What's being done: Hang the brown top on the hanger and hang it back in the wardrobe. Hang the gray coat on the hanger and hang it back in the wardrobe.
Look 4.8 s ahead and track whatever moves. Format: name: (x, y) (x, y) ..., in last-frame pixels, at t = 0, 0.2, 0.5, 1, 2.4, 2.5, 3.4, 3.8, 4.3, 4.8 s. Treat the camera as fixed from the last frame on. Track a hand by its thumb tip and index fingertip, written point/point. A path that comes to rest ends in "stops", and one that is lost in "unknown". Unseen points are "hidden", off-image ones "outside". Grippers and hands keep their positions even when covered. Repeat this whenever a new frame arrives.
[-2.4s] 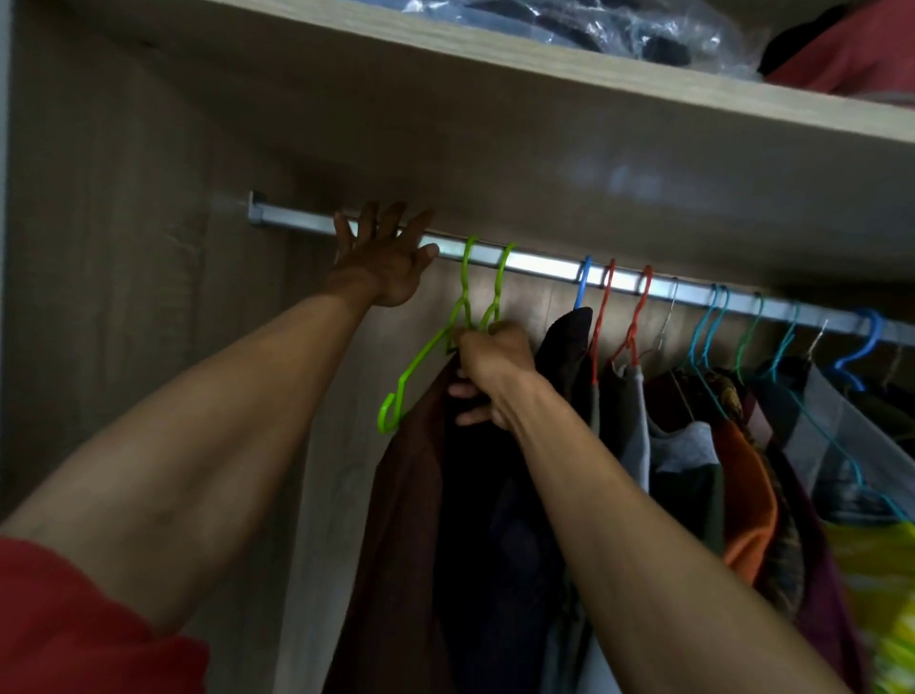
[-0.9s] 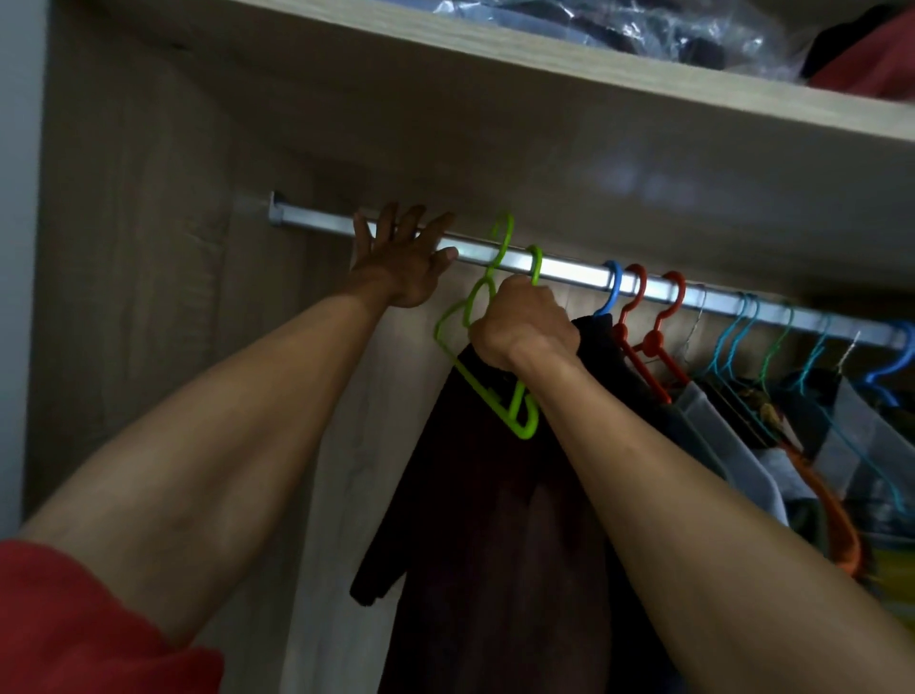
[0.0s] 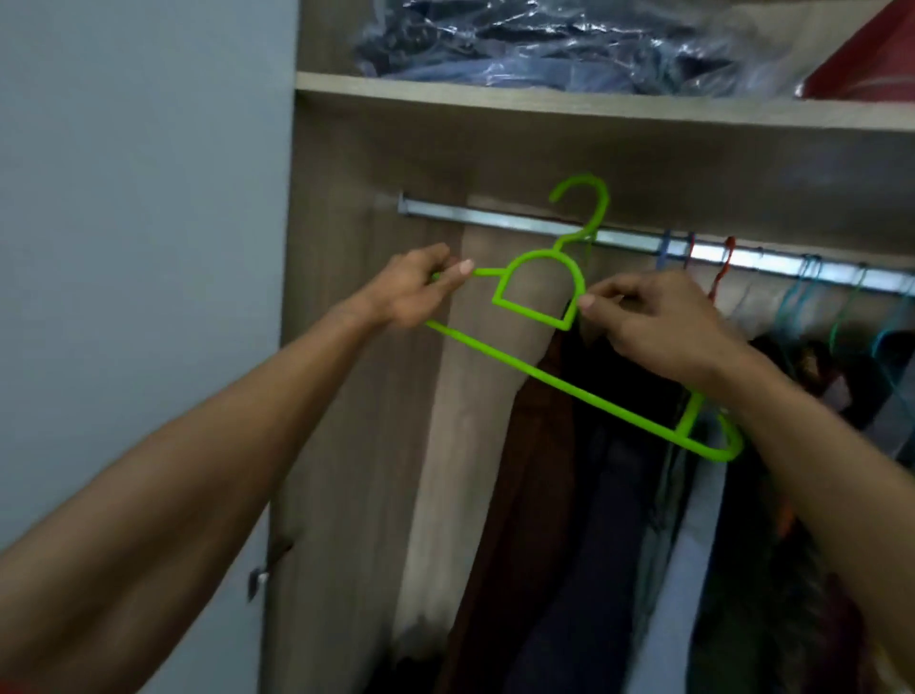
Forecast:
green plastic hanger: (540, 318) (506, 404) outside hidden hidden hidden hidden hidden hidden hidden
left hand: (468, 262)/(442, 290) (417, 343)/(365, 376) (57, 662)/outside unknown
right hand: (579, 298)/(582, 316) (554, 384)/(553, 396) (309, 599)/(333, 630) unknown

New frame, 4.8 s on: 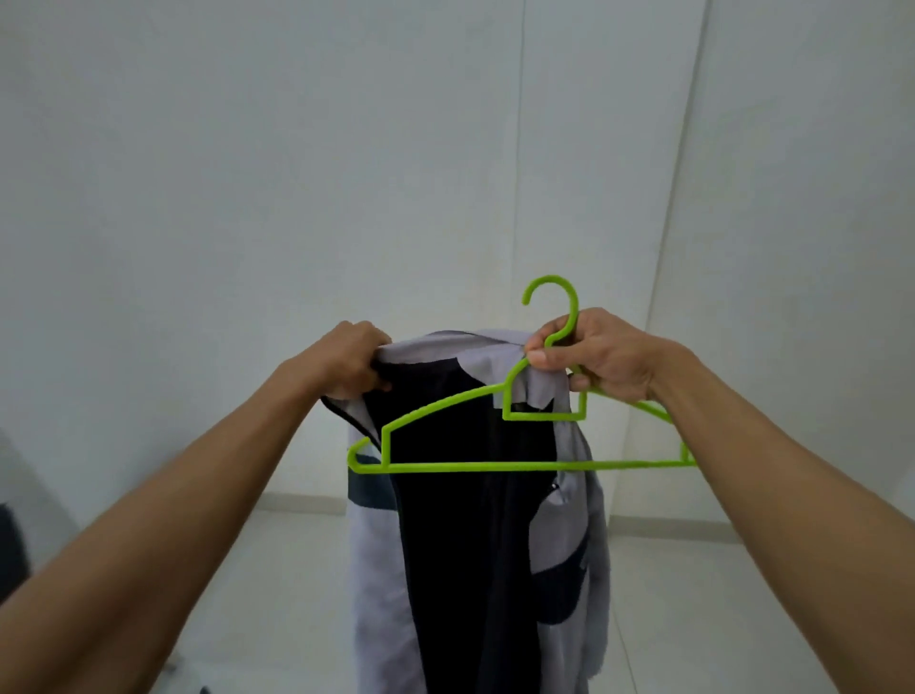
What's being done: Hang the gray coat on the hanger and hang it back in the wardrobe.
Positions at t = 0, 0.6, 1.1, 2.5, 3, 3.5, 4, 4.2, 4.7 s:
green plastic hanger: (543, 416) (517, 383) (506, 348) (454, 346) (468, 312) (514, 302) (564, 308) (554, 298) (541, 282)
gray jacket with navy stripe: (472, 529) (461, 520) (444, 494) (452, 482) (481, 461) (505, 452) (533, 448) (539, 444) (530, 424)
left hand: (386, 390)/(384, 373) (484, 340)/(434, 378) (458, 309)/(427, 333) (417, 318)/(393, 336) (420, 273)/(392, 303) (399, 341)/(385, 325) (396, 304)/(379, 313) (423, 302)/(429, 292) (453, 256)/(443, 279)
right hand: (531, 364)/(529, 357) (500, 331)/(506, 326) (487, 337)/(504, 291) (525, 292)/(535, 273) (528, 295)/(541, 306) (585, 272)/(595, 296) (629, 274)/(632, 293) (621, 272)/(620, 290) (613, 259)/(614, 284)

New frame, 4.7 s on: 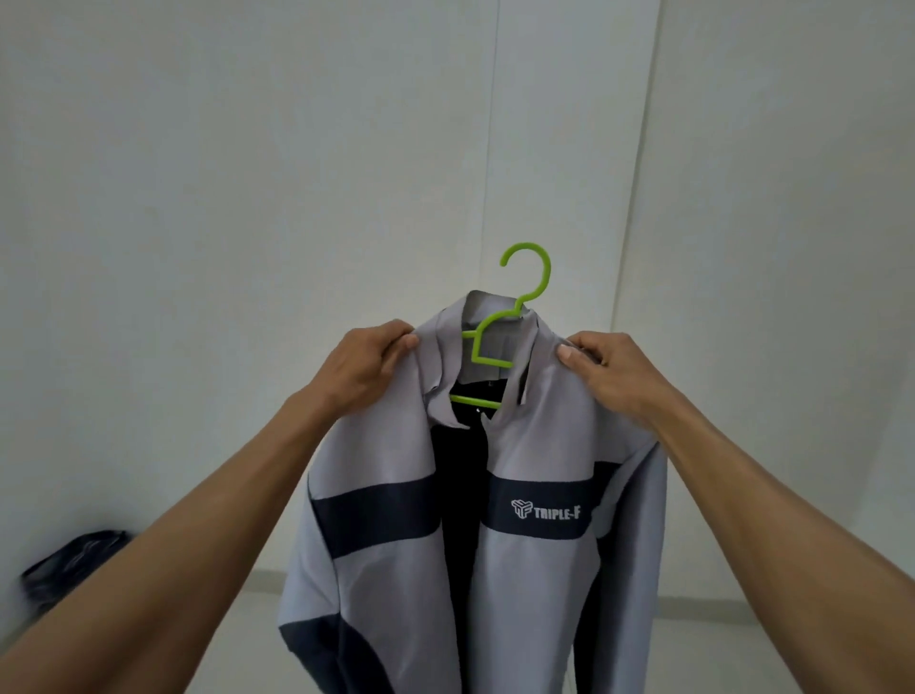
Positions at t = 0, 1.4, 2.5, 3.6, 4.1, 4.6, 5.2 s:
green plastic hanger: (495, 363) (476, 416) (527, 414) (403, 404) (400, 402) (443, 380) (570, 363)
gray jacket with navy stripe: (479, 508) (436, 552) (483, 562) (411, 552) (392, 550) (423, 529) (541, 525)
left hand: (412, 335)/(401, 356) (404, 385)/(388, 401) (367, 464)/(336, 441) (419, 344)/(413, 358) (419, 342)/(421, 354) (358, 374)/(343, 395) (467, 363)/(440, 381)
right hand: (560, 346)/(561, 368) (499, 322)/(500, 313) (541, 292)/(530, 305) (566, 467)/(561, 443) (495, 412)/(493, 404) (521, 374)/(529, 389) (660, 358)/(676, 377)

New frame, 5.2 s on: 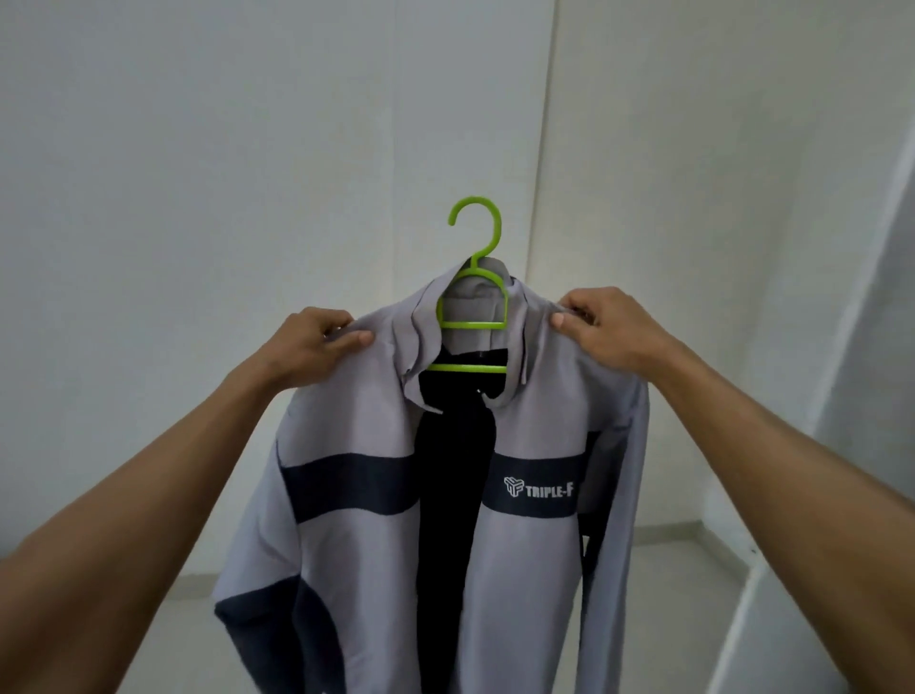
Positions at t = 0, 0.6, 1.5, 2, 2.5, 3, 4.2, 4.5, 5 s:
green plastic hanger: (472, 326) (600, 401) outside outside outside outside outside outside outside
gray jacket with navy stripe: (450, 486) (557, 577) outside outside outside outside outside outside outside
left hand: (368, 333)/(341, 353) (552, 361)/(546, 381) outside outside outside outside outside outside outside
right hand: (553, 316)/(568, 333) (751, 419)/(768, 449) outside outside outside outside outside outside outside

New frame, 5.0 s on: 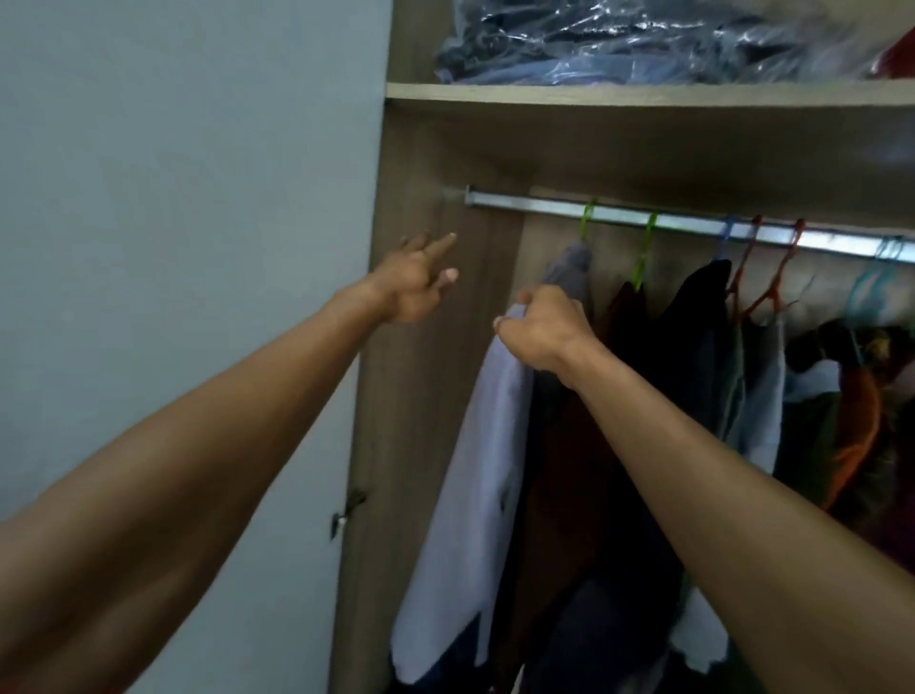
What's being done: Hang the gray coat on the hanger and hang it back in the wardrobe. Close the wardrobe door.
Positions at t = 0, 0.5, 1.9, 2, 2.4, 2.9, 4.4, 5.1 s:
white wardrobe door with blue sticker: (186, 315) (186, 315) (364, 288) (414, 286) (507, 259) (518, 244) (499, 334) (499, 334)
left hand: (451, 268)/(446, 229) (128, 421)/(136, 399) (95, 239)/(154, 206) (224, 298)/(262, 222) (553, 381)/(524, 178) (636, 364)/(617, 199) unknown
right hand: (502, 313)/(517, 301) (260, 346)/(250, 326) outside outside (681, 97)/outside (763, 192)/(810, 37) unknown

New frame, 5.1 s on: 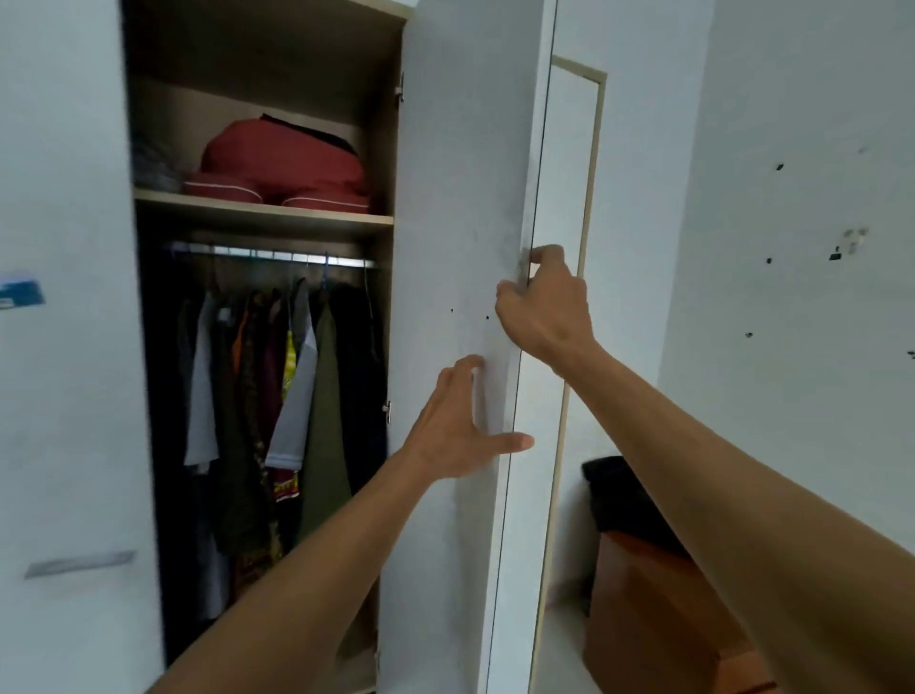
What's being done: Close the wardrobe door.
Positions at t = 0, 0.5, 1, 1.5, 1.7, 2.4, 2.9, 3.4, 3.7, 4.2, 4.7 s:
mirrored wardrobe door: (457, 343) (355, 363) (285, 311) (295, 303) (292, 309) (292, 317) (283, 335) stops
plain white wardrobe door: (550, 386) (550, 386) (550, 386) (550, 386) (550, 386) (550, 386) (550, 386) (463, 313) (469, 325) (485, 368) (591, 367)
left hand: (538, 436)/(483, 357) (333, 431)/(323, 370) (167, 391)/(159, 350) (156, 363)/(116, 292) (163, 360)/(118, 285) (168, 357)/(126, 290) (310, 351)/(301, 322) (413, 359)/(404, 364) (414, 369)/(409, 367) (473, 394)/(460, 390) (622, 427)/(599, 382)
right hand: (506, 282)/(527, 259) (284, 245)/(325, 176) (112, 241)/(128, 170) (116, 249)/(123, 193) (125, 254)/(128, 200) (139, 261)/(136, 211) (332, 285)/(336, 259) (410, 306)/(407, 289) (410, 313)/(407, 292) (455, 321)/(461, 309) (614, 310)/(611, 252)

